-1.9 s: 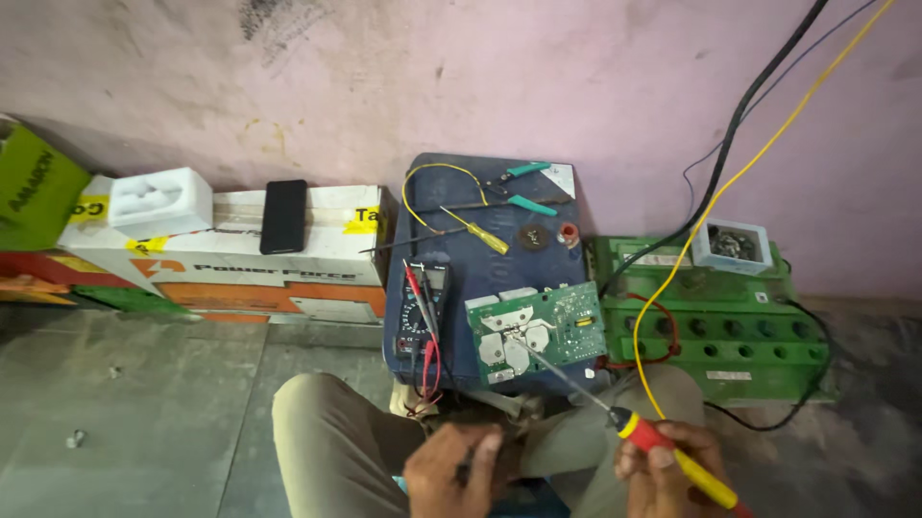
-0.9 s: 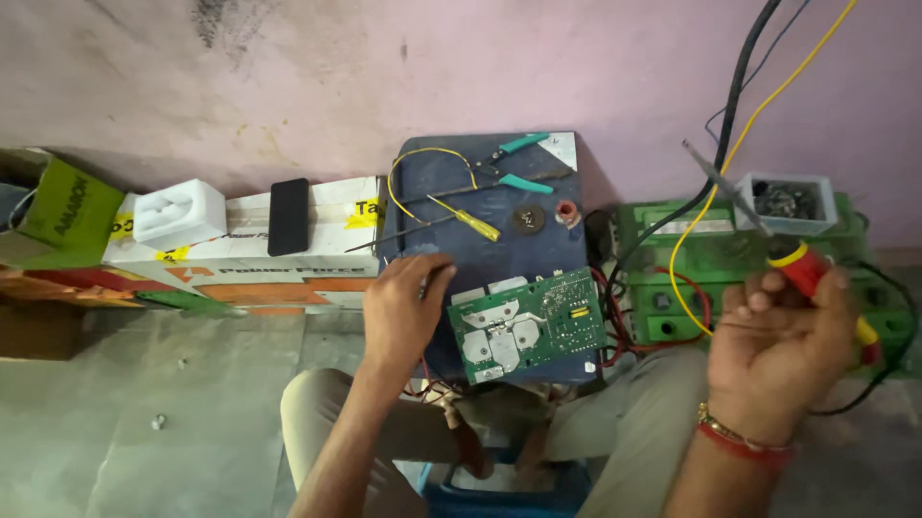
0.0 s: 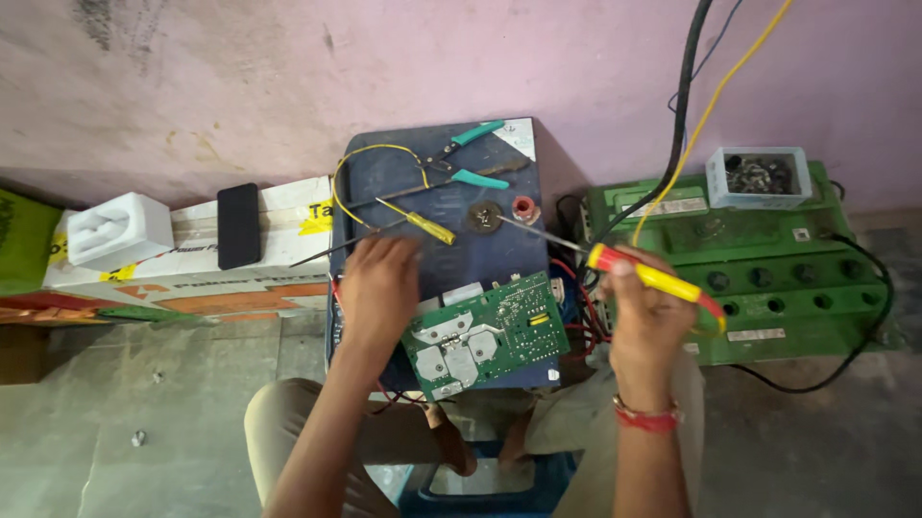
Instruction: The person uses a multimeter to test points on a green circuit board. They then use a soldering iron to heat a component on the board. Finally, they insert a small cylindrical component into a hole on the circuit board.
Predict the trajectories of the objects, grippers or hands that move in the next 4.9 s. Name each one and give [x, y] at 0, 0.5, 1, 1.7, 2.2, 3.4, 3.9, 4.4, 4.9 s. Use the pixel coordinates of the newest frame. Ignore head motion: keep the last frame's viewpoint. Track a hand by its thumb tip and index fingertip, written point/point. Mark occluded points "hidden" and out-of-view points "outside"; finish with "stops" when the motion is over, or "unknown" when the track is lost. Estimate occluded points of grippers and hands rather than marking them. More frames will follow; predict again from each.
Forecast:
red and yellow soldering iron: [612, 260] [537, 215] [525, 225] [518, 228] [510, 233] [503, 240] [512, 233] [559, 219] [644, 329]
left hand: [411, 258]/[415, 244] [271, 422]/[256, 409] [278, 419]/[266, 405] [278, 419]/[268, 406] [276, 420]/[266, 405] [273, 421]/[264, 406] [272, 424]/[264, 408] [270, 425]/[261, 409] [259, 452]/[252, 437]
right hand: [622, 264]/[621, 248] [529, 220]/[537, 205] [516, 230]/[524, 214] [509, 232]/[518, 216] [502, 236]/[508, 222] [492, 239]/[500, 229] [507, 234]/[516, 219] [580, 208]/[573, 215] [688, 322]/[661, 328]

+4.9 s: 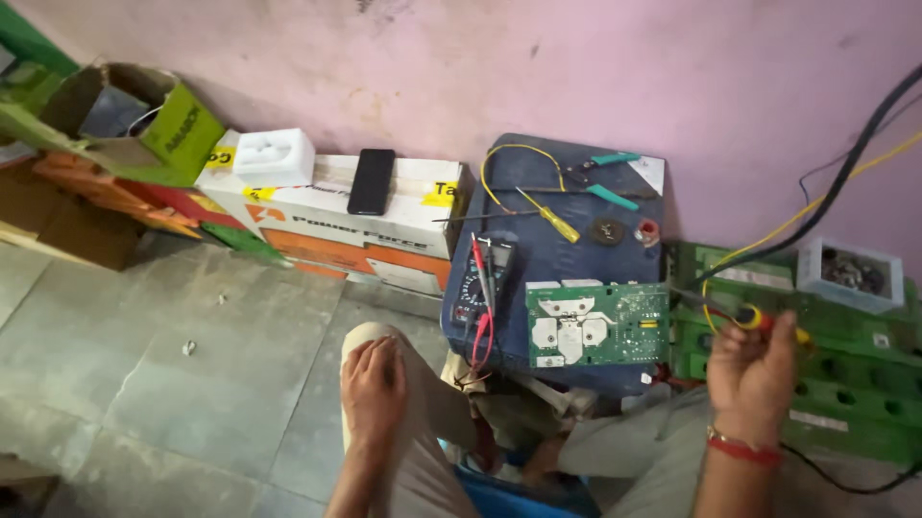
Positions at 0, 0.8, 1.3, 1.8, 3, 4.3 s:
red and yellow soldering iron: [751, 318] [768, 360] [770, 370] [772, 368] [762, 363] [763, 363]
left hand: [395, 352]/[391, 338] [439, 374]/[437, 362] [544, 267]/[542, 259] [572, 244]/[577, 230] [582, 230]/[572, 224] [576, 227]/[571, 221]
right hand: [795, 316]/[769, 318] [803, 377]/[785, 366] [802, 384]/[785, 374] [804, 376]/[793, 365] [793, 369]/[780, 362] [792, 368]/[778, 358]

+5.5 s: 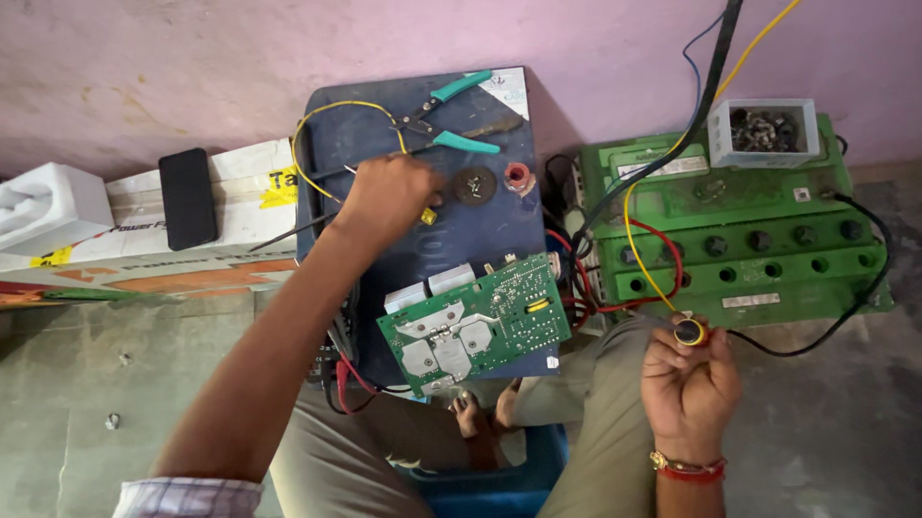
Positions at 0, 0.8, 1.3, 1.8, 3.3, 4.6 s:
red and yellow soldering iron: [689, 332] [687, 331] [687, 331] [687, 332] [681, 329] outside
left hand: [434, 199]/[425, 194] [444, 200]/[428, 189] [432, 187]/[431, 185] [431, 180]/[431, 175] [417, 181]/[411, 166] [377, 386]/[371, 377]
right hand: [723, 334]/[705, 327] [721, 331]/[702, 324] [721, 333]/[704, 324] [722, 333]/[704, 323] [713, 335]/[697, 329] outside

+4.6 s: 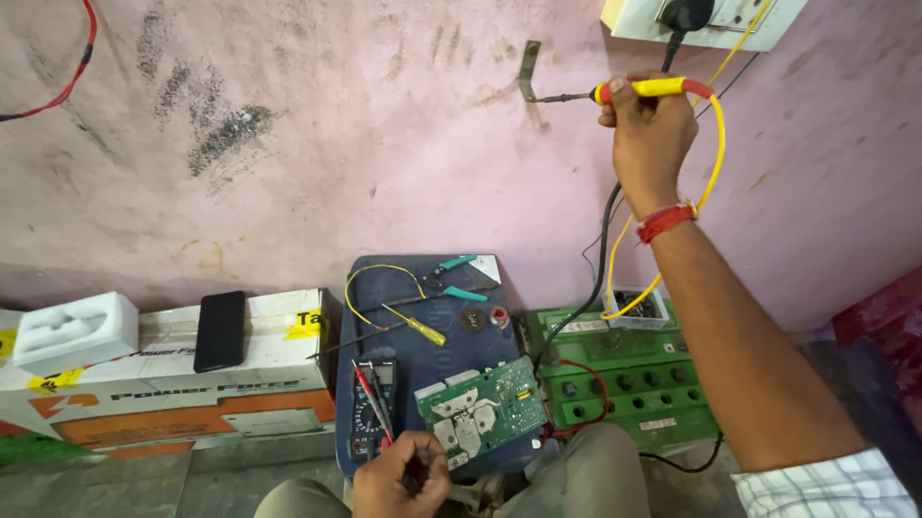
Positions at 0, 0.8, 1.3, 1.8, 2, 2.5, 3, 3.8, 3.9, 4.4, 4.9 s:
red and yellow soldering iron: [617, 92] [583, 109] hidden hidden hidden hidden hidden hidden hidden hidden hidden
left hand: [441, 462]/[436, 453] [454, 479]/[455, 475] outside outside outside outside outside outside outside outside outside
right hand: [617, 79]/[621, 81] [600, 102]/[600, 112] outside/[515, 505] outside outside outside outside outside outside outside outside

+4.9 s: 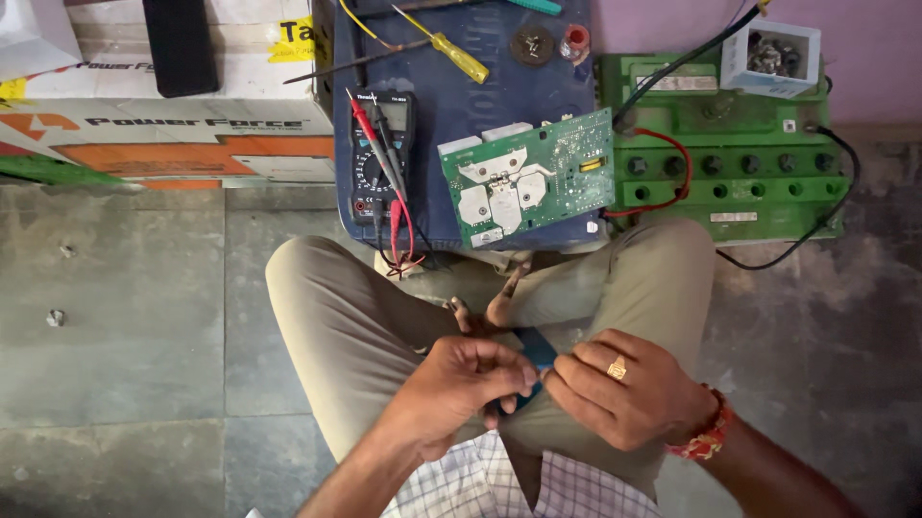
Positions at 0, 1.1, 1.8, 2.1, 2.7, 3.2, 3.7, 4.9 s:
short thin wire piece: [539, 371] [545, 391] [547, 386] [542, 384] [537, 383] [537, 374] [542, 377] [537, 371]
left hand: [530, 377]/[534, 381] [527, 398]/[530, 380] [539, 391]/[537, 382] [523, 401]/[530, 382] [529, 391]/[530, 386] [520, 380]/[524, 373] [522, 399]/[528, 381] [509, 398]/[520, 376]
right hand: [563, 389]/[554, 371] [551, 390]/[563, 380] [555, 386]/[565, 380] [546, 389]/[550, 391] [548, 389]/[554, 381] [550, 381]/[555, 371] [551, 385]/[556, 379] [549, 383]/[545, 385]

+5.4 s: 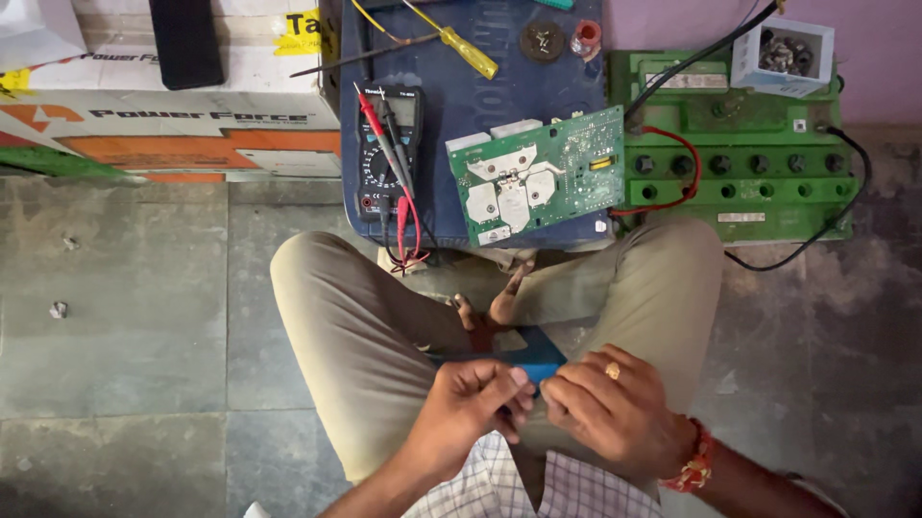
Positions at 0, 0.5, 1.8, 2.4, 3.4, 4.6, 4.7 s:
left hand: [518, 377]/[527, 394] [525, 390]/[528, 402] [512, 420]/[527, 401] [526, 400]/[523, 393] stops

